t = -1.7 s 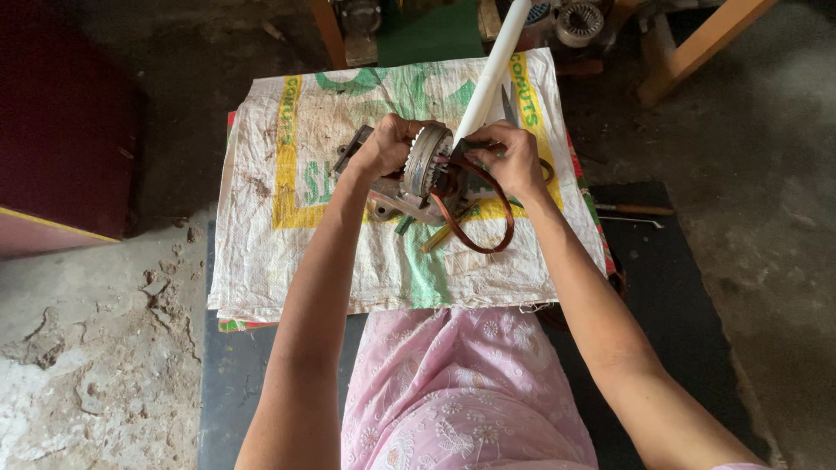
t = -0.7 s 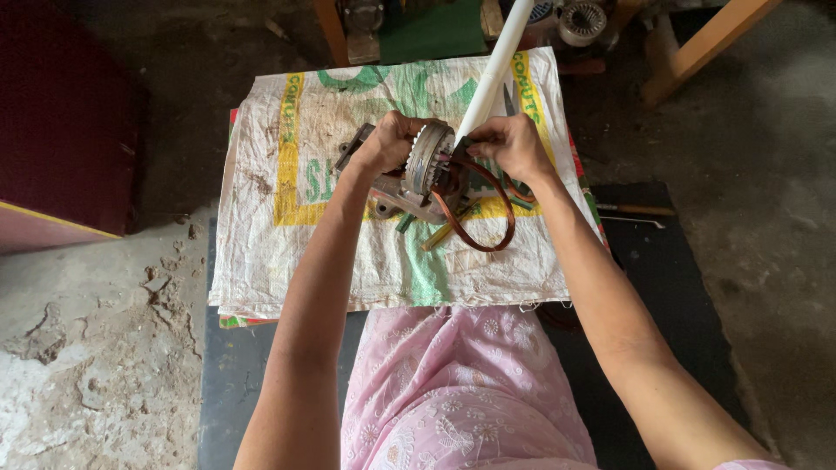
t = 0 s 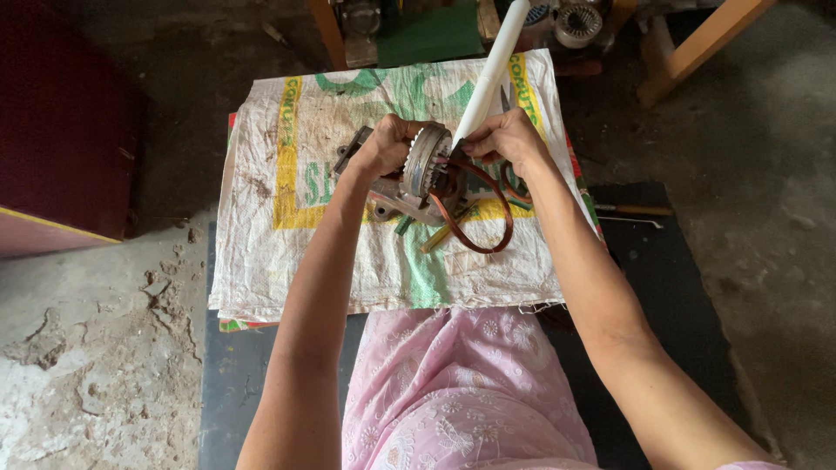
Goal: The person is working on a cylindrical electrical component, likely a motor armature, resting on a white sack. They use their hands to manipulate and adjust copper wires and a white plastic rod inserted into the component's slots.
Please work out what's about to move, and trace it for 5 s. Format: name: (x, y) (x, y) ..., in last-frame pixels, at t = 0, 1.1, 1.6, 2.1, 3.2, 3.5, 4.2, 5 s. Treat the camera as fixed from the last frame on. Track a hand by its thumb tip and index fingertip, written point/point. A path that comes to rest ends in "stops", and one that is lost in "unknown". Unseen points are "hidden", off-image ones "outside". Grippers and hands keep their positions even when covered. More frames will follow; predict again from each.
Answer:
left hand: (425, 150)/(441, 127) (423, 149)/(438, 126) (428, 151)/(443, 127) (420, 150)/(439, 126) (414, 152)/(427, 139) (415, 152)/(424, 140) (409, 145)/(412, 143) (410, 158)/(417, 157)
right hand: (470, 150)/(466, 138) (468, 166)/(463, 160) (467, 164)/(461, 163) (468, 162)/(464, 160) (465, 162)/(453, 158) (466, 161)/(459, 163) (467, 169)/(465, 159) (456, 165)/(457, 161)

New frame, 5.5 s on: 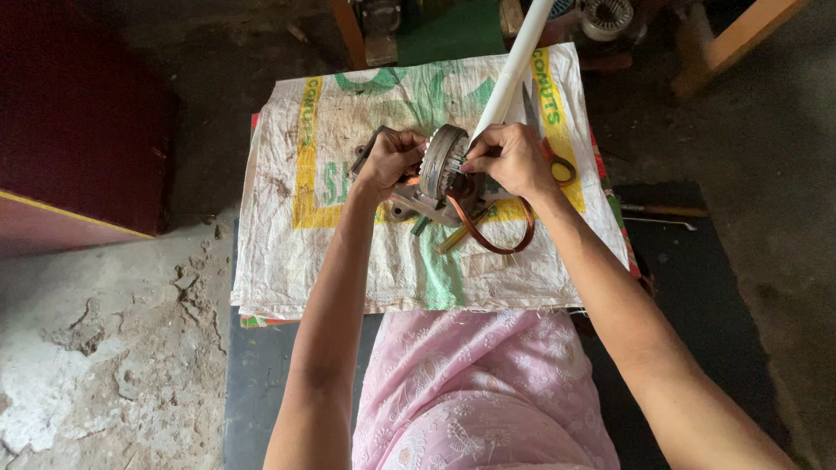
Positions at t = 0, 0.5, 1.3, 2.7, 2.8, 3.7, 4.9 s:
left hand: (428, 149)/(430, 152) (426, 144)/(428, 150) (423, 144)/(426, 149) (427, 152)/(434, 146) (427, 152)/(433, 146) (414, 134)/(419, 127) (415, 140)/(421, 139)
right hand: (464, 167)/(469, 160) (459, 177)/(448, 118) (452, 170)/(439, 130) (465, 160)/(465, 143) (466, 160)/(464, 141) (496, 152)/(491, 132) (475, 171)/(472, 160)

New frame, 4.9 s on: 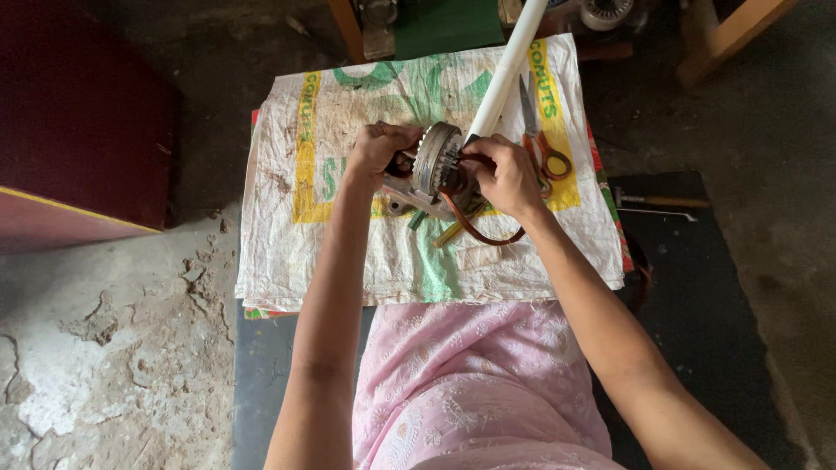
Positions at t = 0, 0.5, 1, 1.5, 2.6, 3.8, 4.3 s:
left hand: (412, 133)/(418, 132) (419, 144)/(424, 139) (423, 146)/(428, 142) (395, 133)/(402, 131) (404, 132)/(415, 131) (426, 136)/(431, 131) (424, 138)/(430, 134)
right hand: (471, 164)/(467, 152) (489, 161)/(476, 150) (471, 160)/(468, 155) (488, 161)/(465, 147) (477, 166)/(472, 155) (473, 169)/(466, 157) (467, 168)/(464, 162)

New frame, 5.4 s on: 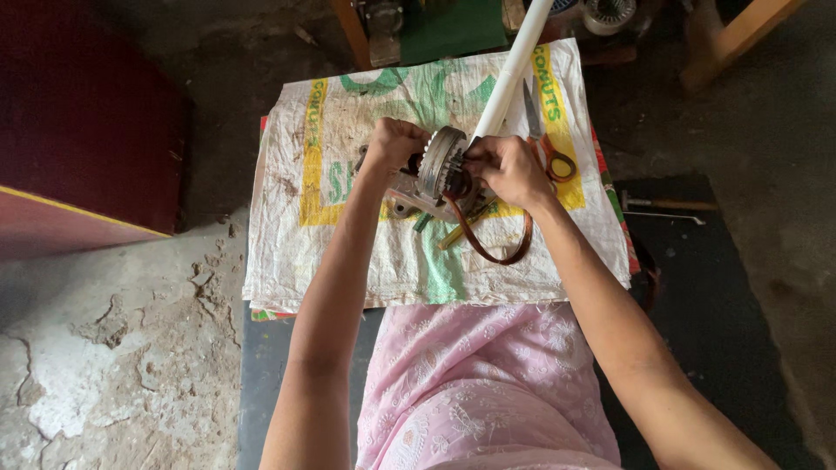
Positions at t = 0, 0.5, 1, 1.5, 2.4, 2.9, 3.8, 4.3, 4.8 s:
right hand: (470, 169)/(466, 162) (473, 167)/(462, 158) (469, 165)/(463, 157) (459, 163)/(447, 109) (475, 156)/(465, 127) (467, 165)/(464, 159) stops

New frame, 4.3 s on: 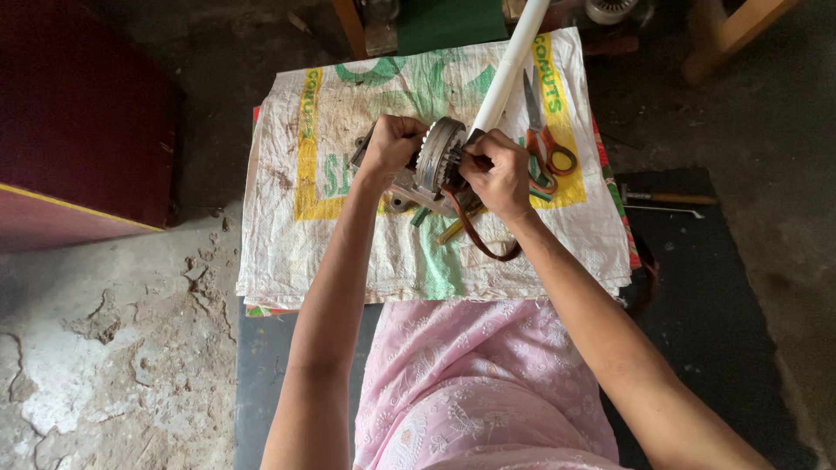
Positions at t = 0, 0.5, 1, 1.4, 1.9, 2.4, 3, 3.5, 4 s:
left hand: (423, 143)/(432, 138) (425, 139)/(432, 136) (425, 140)/(433, 134) (419, 141)/(430, 136) (425, 140)/(436, 135) (421, 136)/(432, 125) (417, 146)/(418, 121) (400, 143)/(399, 151) (416, 155)/(415, 159)
right hand: (467, 155)/(469, 152) (471, 156)/(465, 151) (473, 159)/(467, 149) (469, 154)/(468, 153) (466, 150)/(467, 150) (466, 147)/(469, 151) (471, 178)/(464, 168) (461, 185)/(464, 185) (452, 189)/(456, 189)

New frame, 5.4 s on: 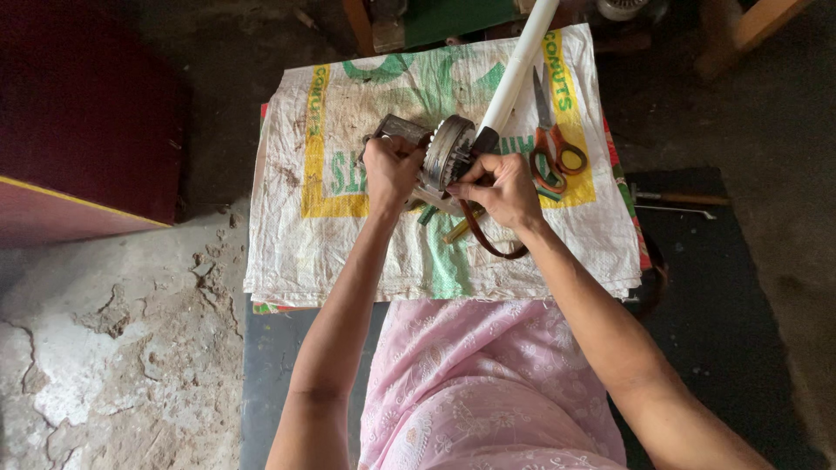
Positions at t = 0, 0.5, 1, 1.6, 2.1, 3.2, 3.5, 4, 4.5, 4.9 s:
copper wire coil: (498, 211) (493, 211) (493, 208) (497, 210) (498, 210) (498, 209) (495, 207) (496, 209) (492, 211) (500, 192)
left hand: (410, 156)/(416, 154) (399, 131)/(401, 140) (422, 138)/(421, 130) (473, 191)/(433, 123) (466, 185)/(430, 133) (466, 185)/(430, 138) (450, 141)/(415, 107) (462, 109)/(444, 112) (462, 97)/(452, 118) (446, 94)/(452, 108)
right hand: (452, 192)/(460, 188) (479, 162)/(484, 163) (485, 152)/(474, 144) (459, 203)/(474, 87) (464, 201)/(432, 125) (466, 189)/(433, 124) (510, 165)/(549, 94) (558, 171)/(547, 166) (541, 175)/(533, 169) (561, 175)/(541, 164)

